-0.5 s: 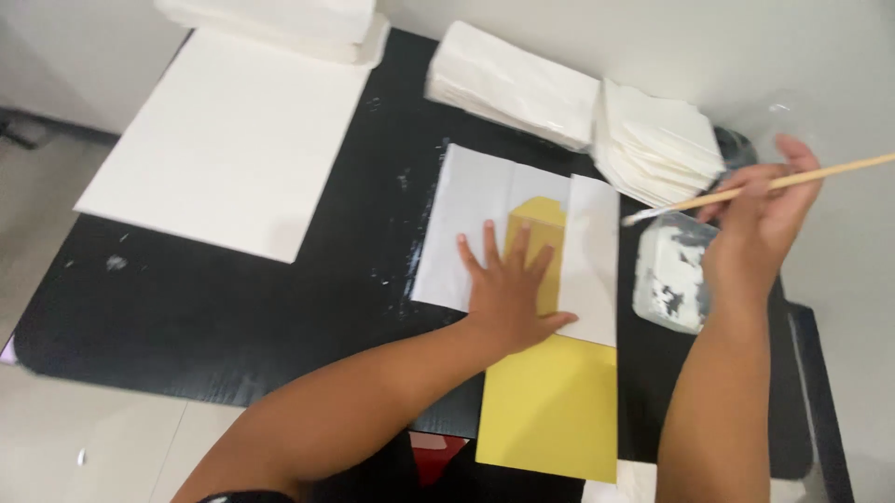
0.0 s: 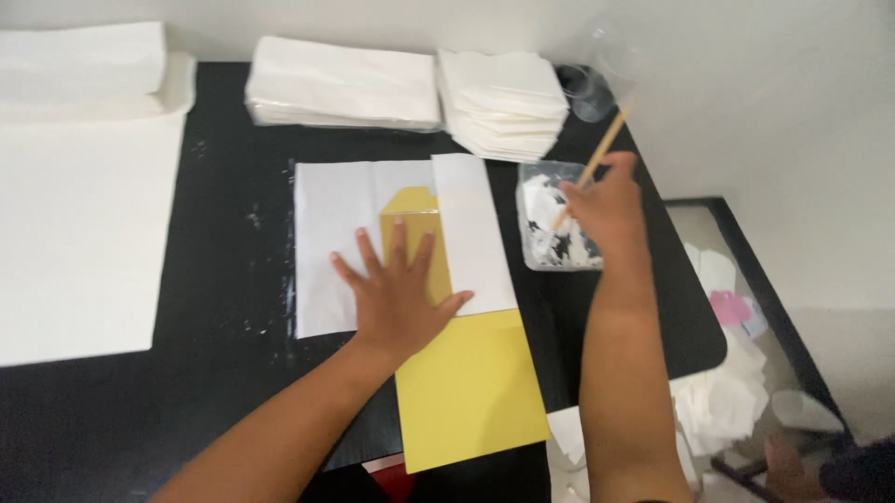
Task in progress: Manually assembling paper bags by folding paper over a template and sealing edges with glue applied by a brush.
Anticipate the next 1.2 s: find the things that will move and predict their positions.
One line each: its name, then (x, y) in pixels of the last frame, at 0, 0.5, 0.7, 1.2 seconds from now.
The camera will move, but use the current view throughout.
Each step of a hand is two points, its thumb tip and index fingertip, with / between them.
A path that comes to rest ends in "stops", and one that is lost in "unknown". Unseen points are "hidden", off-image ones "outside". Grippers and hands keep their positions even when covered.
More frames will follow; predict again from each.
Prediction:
wooden glue brush: (590, 168) (583, 173) (577, 180) (577, 180)
right hand: (569, 187)/(604, 165) (542, 172)/(574, 159) (451, 203)/(453, 177) (440, 209)/(438, 174)

